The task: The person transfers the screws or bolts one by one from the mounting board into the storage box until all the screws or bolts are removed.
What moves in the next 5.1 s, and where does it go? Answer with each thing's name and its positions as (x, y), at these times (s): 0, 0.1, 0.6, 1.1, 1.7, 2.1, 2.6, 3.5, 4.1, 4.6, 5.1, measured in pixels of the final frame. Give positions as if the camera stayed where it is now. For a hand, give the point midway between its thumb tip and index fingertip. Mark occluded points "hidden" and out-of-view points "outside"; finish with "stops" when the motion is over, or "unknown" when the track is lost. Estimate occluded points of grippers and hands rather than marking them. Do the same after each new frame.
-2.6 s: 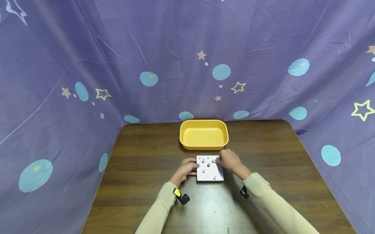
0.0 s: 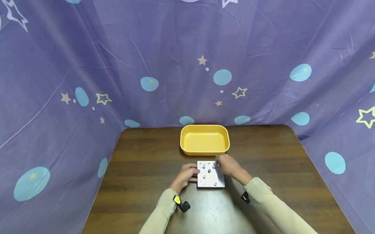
small metal screw: (219, 164) (219, 164) (219, 164) (219, 164) (220, 164) (220, 163) (220, 163) (219, 163) (218, 162) (218, 160) (216, 137)
right hand: (214, 166) (214, 166) (213, 166) (214, 165) (215, 167) (215, 165) (215, 167) (217, 165) (215, 165) (214, 159) (212, 138)

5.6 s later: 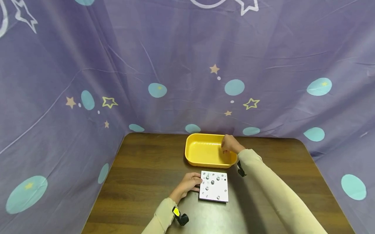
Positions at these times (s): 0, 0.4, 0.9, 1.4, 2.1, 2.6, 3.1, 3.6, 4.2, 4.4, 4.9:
small metal screw: (223, 151) (221, 153) (219, 152) (217, 155) stops
right hand: (218, 150) (218, 152) (219, 151) (216, 152) (219, 177) (220, 177) (219, 177) (218, 177) (218, 176) stops

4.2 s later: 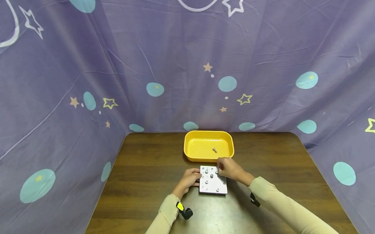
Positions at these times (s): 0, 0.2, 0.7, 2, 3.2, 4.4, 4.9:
small metal screw: (219, 168) (219, 168) (218, 167) (220, 142) (220, 145) (219, 146) (222, 148)
right hand: (216, 169) (215, 170) (215, 168) (213, 140) (213, 143) (214, 144) (210, 150)

